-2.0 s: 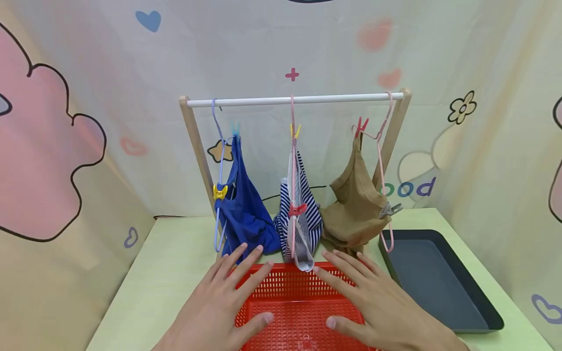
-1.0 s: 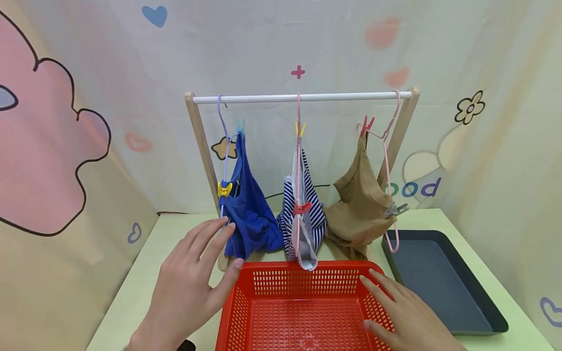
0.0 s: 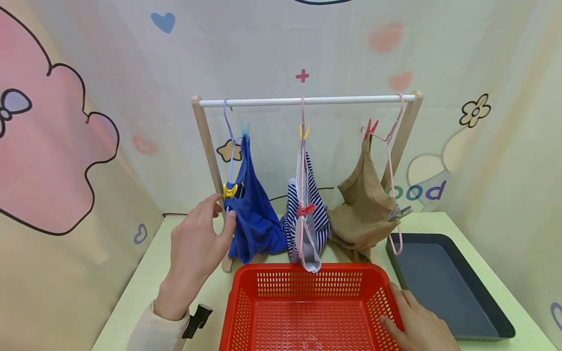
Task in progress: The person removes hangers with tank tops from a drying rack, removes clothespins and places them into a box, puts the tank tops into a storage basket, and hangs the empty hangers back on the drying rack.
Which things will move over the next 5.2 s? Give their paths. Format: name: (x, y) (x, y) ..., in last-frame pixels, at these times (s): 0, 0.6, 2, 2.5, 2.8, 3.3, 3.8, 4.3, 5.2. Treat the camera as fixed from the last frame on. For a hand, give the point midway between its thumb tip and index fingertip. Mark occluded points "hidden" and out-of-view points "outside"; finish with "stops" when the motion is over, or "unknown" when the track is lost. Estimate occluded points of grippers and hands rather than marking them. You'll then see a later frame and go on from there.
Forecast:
light blue hanger: (233, 156) (232, 155) (232, 151) (222, 148) (221, 149) (210, 154) (193, 159) (184, 170) (180, 197)
blue tank top: (256, 218) (256, 218) (254, 216) (248, 215) (247, 215) (240, 219) (230, 224) (226, 229) (231, 242)
teal clothespin: (245, 130) (245, 130) (255, 124) (249, 118) (251, 118) (246, 116) (238, 116) (237, 123) (254, 142)
yellow clothespin: (230, 191) (230, 191) (215, 189) (201, 193) (198, 198) (178, 213) (159, 225) (142, 244) (129, 277)
left hand: (235, 203) (232, 200) (225, 194) (214, 199) (211, 205) (196, 217) (178, 225) (163, 246) (154, 266)

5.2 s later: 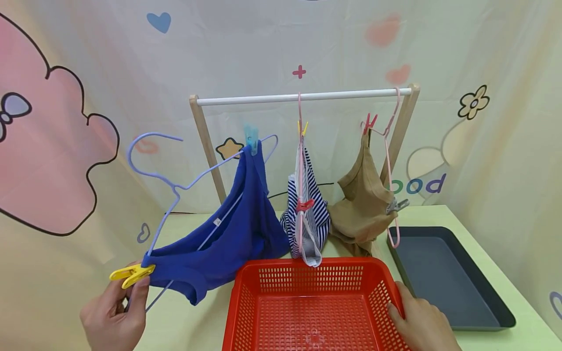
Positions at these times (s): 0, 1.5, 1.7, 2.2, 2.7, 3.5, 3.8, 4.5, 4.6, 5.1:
light blue hanger: (180, 195) (171, 228) (168, 230) (173, 238) (202, 252) (275, 256) (290, 256) (307, 259) (307, 258) (314, 262)
blue tank top: (231, 239) (222, 274) (222, 275) (223, 278) (240, 280) (262, 282) (267, 285) (273, 289) stops
teal clothespin: (252, 139) (265, 176) (265, 178) (278, 190) (310, 220) (365, 243) (376, 251) (381, 263) (381, 263) (383, 271)
yellow clothespin: (133, 275) (105, 306) (101, 308) (99, 306) (119, 310) (192, 289) (211, 282) (236, 272) (237, 272) (247, 271)
left hand: (157, 264) (137, 294) (135, 295) (133, 299) (147, 303) (203, 295) (218, 288) (242, 277) (244, 275) (253, 272)

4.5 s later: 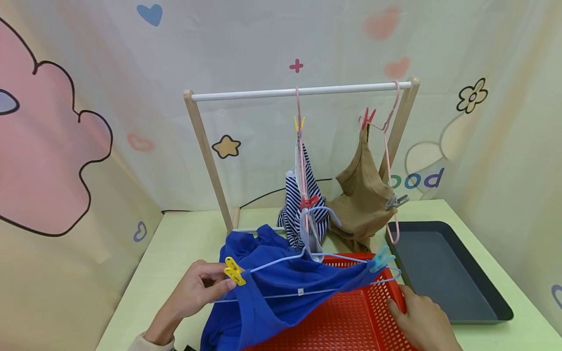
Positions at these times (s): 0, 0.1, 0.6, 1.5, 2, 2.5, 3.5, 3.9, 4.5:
left hand: (241, 275) (243, 274) (252, 270) stops
right hand: (388, 290) (389, 289) (389, 290) (389, 288) (389, 289) (389, 287) (392, 271) (384, 258) (378, 260)

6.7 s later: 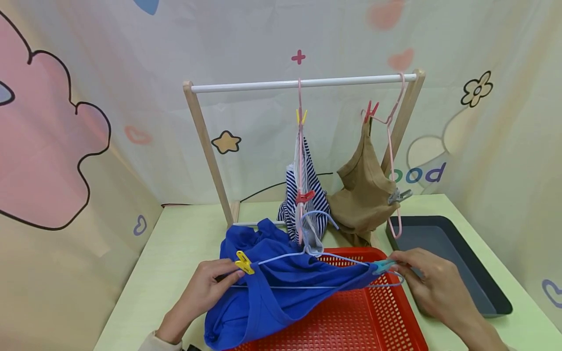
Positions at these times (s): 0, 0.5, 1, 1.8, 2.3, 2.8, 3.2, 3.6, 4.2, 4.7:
teal clothespin: (384, 266) (393, 259) (407, 252) (432, 241) (435, 248) (429, 274) (426, 281) (419, 272) stops
right hand: (388, 257) (396, 256) (409, 252) (428, 235) (420, 242) (418, 259) (416, 263) (413, 260) (405, 250) (388, 257)

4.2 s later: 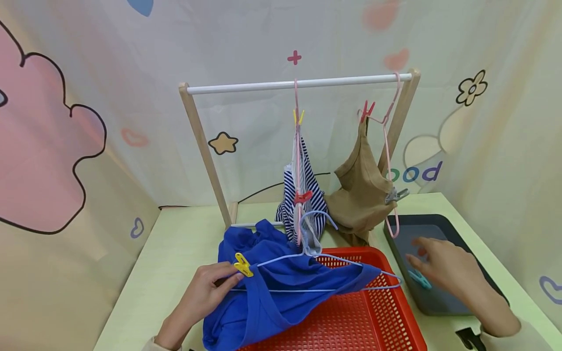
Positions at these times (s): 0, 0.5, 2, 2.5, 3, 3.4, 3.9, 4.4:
left hand: (250, 271) (248, 273) (249, 258) (247, 257) stops
right hand: (403, 249) (386, 256) (387, 270) stops

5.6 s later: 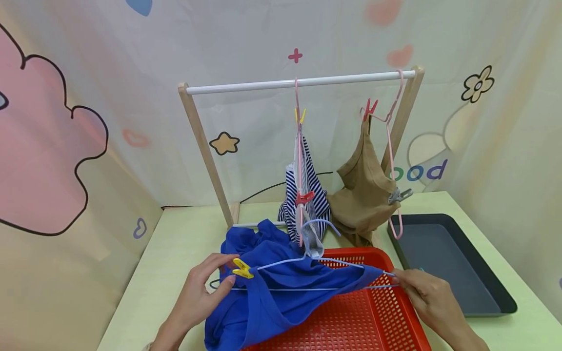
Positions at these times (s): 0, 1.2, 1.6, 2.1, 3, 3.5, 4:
light blue hanger: (310, 259) (311, 259) (297, 258) (317, 258) (311, 258) stops
blue tank top: (271, 287) (271, 288) (263, 289) (262, 311) stops
left hand: (244, 260) (241, 271) stops
right hand: (390, 271) (357, 276) (287, 284) (246, 263) (240, 263) (241, 261) (238, 255)

